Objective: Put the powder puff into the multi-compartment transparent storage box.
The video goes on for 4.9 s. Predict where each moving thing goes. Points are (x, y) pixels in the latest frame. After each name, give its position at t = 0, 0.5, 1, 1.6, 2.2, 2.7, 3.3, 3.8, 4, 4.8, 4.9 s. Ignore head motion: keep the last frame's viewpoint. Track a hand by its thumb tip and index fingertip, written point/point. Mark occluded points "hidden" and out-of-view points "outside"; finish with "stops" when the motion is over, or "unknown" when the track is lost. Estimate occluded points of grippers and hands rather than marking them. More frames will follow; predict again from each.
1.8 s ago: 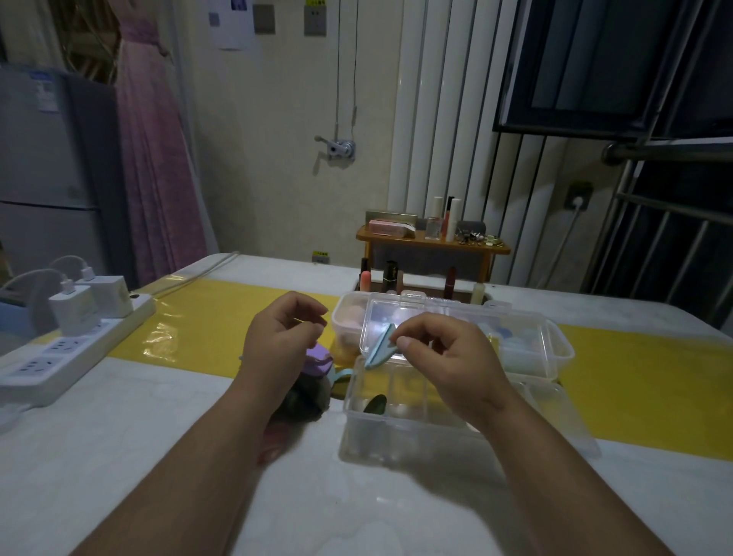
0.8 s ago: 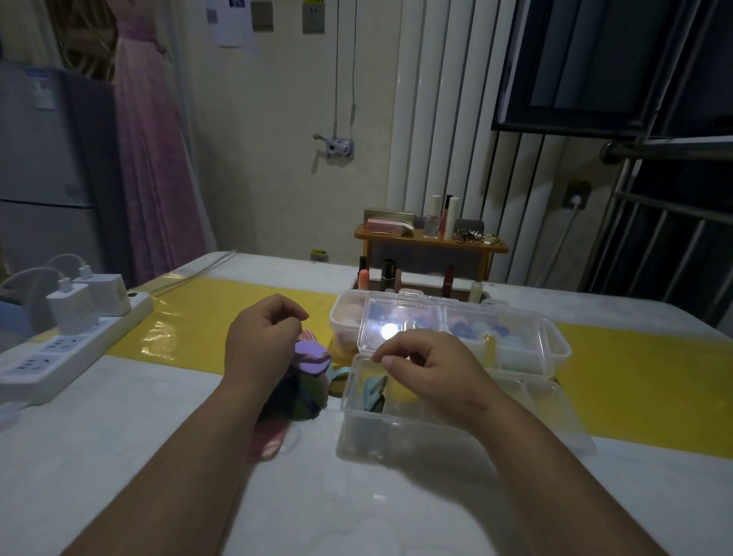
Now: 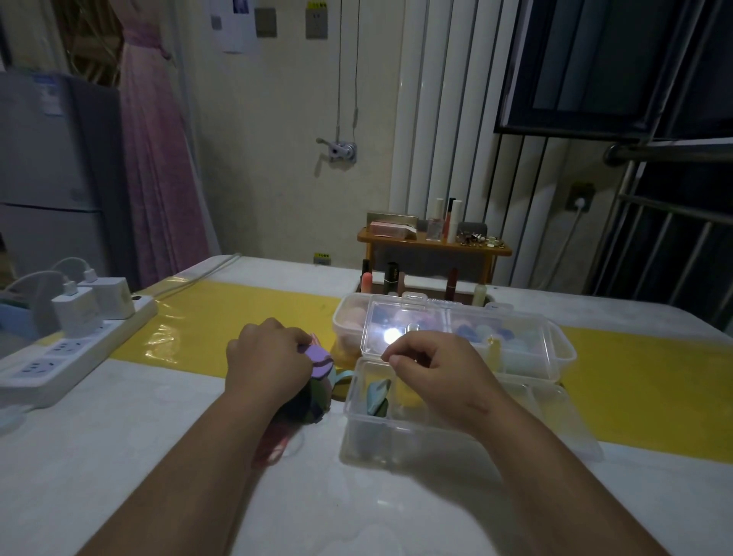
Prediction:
purple powder puff: (317, 359) (316, 356) (339, 328) (369, 340) (375, 381) (373, 397) stops
pale blue powder puff: hidden hidden hidden hidden (322, 371) (322, 371) (322, 371) (321, 365) (321, 364) (318, 358) (317, 356)
left hand: (295, 349)/(310, 332) (297, 349)/(307, 339) (322, 331)/(322, 327) (351, 330)/(347, 328) (327, 320)/(329, 319) (316, 320)/(320, 321) (316, 344)/(322, 337) (316, 341)/(318, 339) (318, 338)/(319, 337) (310, 354)/(309, 323) (306, 357)/(306, 332)
right hand: (394, 352)/(378, 355) (394, 352)/(378, 355) (392, 350)/(379, 333) (393, 345)/(378, 336) (390, 360)/(377, 361) (380, 371)/(364, 369) (397, 351)/(379, 345) stops

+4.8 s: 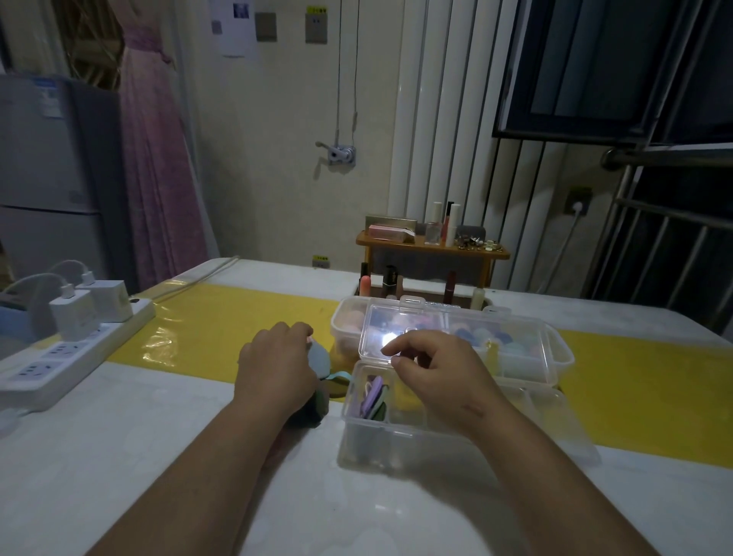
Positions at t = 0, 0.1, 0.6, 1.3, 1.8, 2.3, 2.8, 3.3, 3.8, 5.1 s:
pale blue powder puff: (316, 361) (315, 360) (322, 334) (369, 333) (402, 355) (412, 386) (406, 402) (396, 406) stops
mustard powder puff with teal strap: (337, 384) (337, 384) (337, 384) (337, 384) (337, 384) (337, 384) (337, 384) (337, 384) (340, 381) (329, 340)
left hand: (308, 357)/(308, 327) (304, 360)/(304, 336) (305, 330)/(304, 329) (351, 337)/(353, 330) (336, 333)/(346, 326) (323, 328)/(333, 321) (319, 327)/(329, 319) (304, 325)/(315, 318) (342, 365)/(341, 353) (316, 328)/(317, 327)
right hand: (396, 350)/(378, 346) (396, 351)/(378, 346) (398, 349)/(380, 346) (398, 339)/(388, 326) (415, 337)/(405, 337) (409, 356)/(400, 364) (401, 368)/(392, 377) (391, 382)/(388, 386) (402, 370)/(386, 372) (402, 363)/(384, 362)

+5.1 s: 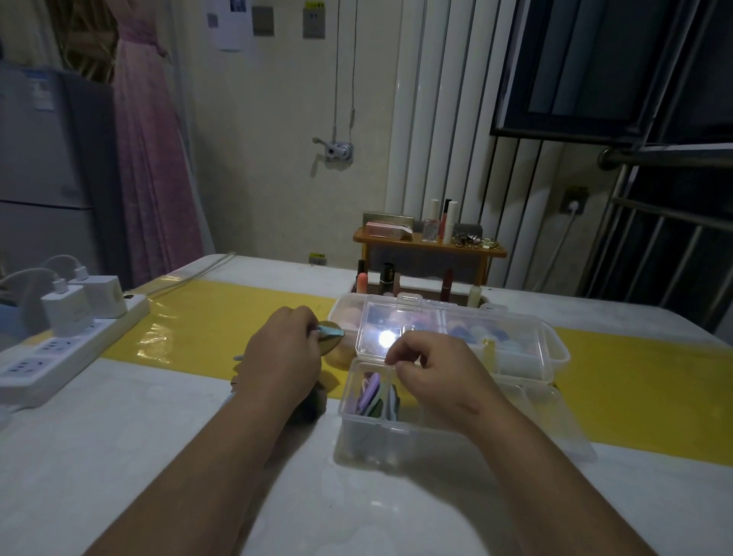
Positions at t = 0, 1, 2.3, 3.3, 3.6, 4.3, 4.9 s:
mustard powder puff with teal strap: (326, 337) (396, 337) (406, 406) (413, 411) stops
blue powder puff with navy strap: hidden hidden hidden (307, 362) (312, 362) (335, 317) (387, 332)
left hand: (313, 325)/(314, 324) (349, 328)/(360, 321) (330, 310)/(340, 324) (299, 342)/(307, 335) (303, 348)/(311, 344) (314, 318)/(318, 315) (349, 334)/(361, 321)
right hand: (399, 360)/(381, 359) (403, 323)/(415, 309) (396, 371)/(387, 373) (404, 361)/(388, 364) (404, 358)/(388, 363) (400, 352)/(387, 333) (409, 332)/(397, 326)

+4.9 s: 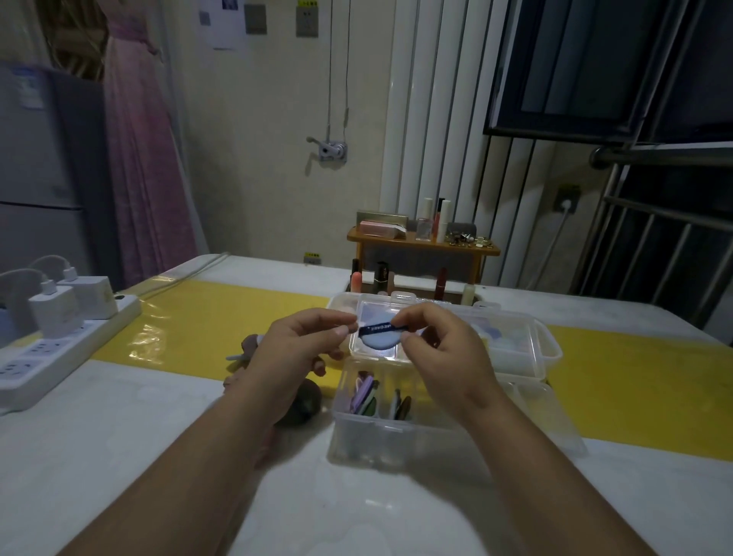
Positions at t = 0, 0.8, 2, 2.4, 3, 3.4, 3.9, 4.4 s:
blue powder puff with navy strap: (380, 330) (391, 389) (388, 394) stops
mauve powder puff: hidden hidden (313, 399) (315, 385) (314, 339) (336, 334) (373, 333) (427, 353)
left hand: (343, 333)/(354, 320) (324, 325)/(332, 320) (304, 385)/(305, 376) (297, 358)/(299, 362) (288, 341)/(299, 336) (313, 331)/(334, 327) (345, 336)/(358, 326) (355, 344)/(362, 341)
right hand: (402, 331)/(390, 324) (390, 365)/(385, 368) (412, 347)/(404, 346) (418, 339)/(410, 338) (425, 341)/(416, 340) (417, 345)/(407, 344) (407, 342)/(390, 327) (435, 313)/(430, 338)

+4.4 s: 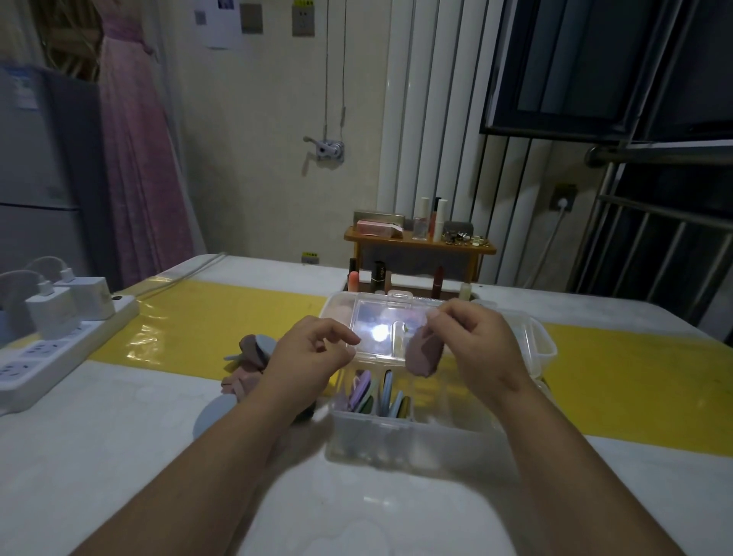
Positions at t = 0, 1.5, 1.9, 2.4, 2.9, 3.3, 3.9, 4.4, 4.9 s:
mauve powder puff: (423, 351) (419, 401) stops
dark green powder puff: (305, 410) (305, 410) (305, 410) (301, 409) (309, 380) (317, 342) (360, 337) (390, 339) (440, 373)
left hand: (351, 343)/(359, 340) (312, 346)/(330, 335) (300, 387)/(320, 382) (299, 383)/(315, 379) (293, 360)/(311, 354) (293, 340)/(310, 335) (337, 333)/(349, 329) (346, 339)/(361, 324) (345, 348)/(355, 344)
right hand: (431, 312)/(426, 336) (405, 331)/(412, 371) (407, 328)/(412, 379) (415, 317)/(416, 367) (418, 313)/(415, 362) (406, 327)/(410, 360) (396, 340)/(380, 328) (410, 320)/(397, 330) (440, 298)/(438, 348)

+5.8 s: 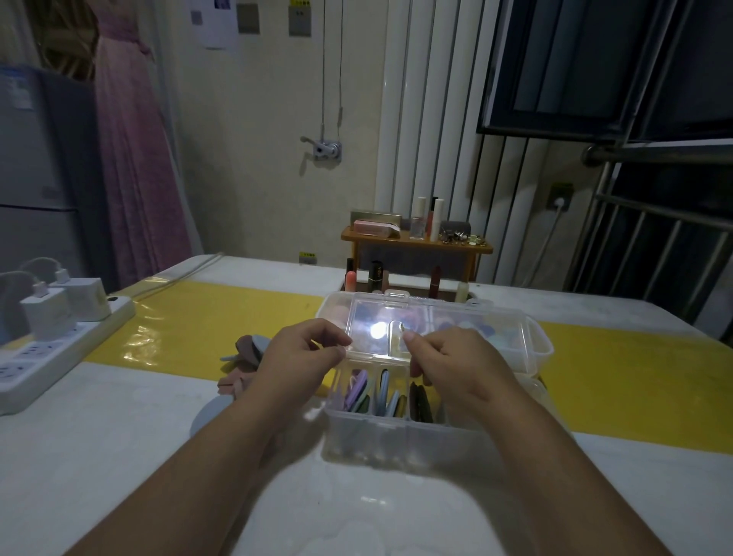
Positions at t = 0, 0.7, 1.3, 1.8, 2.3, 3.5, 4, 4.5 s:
pink powder puff: (292, 351) (292, 351) (303, 358) (310, 331) (344, 329) (435, 398) (433, 407) (425, 406)
left hand: (340, 348)/(350, 344) (276, 337)/(294, 322) (287, 364)/(298, 367) (293, 336)/(312, 322) (325, 327)/(331, 319) (348, 355)/(357, 347) (341, 348)/(334, 337) (334, 347)/(326, 334)
right hand: (406, 323)/(412, 371) (400, 338)/(401, 364) (396, 345)/(397, 363) (396, 345)/(396, 362) (397, 342)/(392, 342) (417, 353)/(415, 371) (410, 370)/(407, 373) (410, 372)/(400, 372)

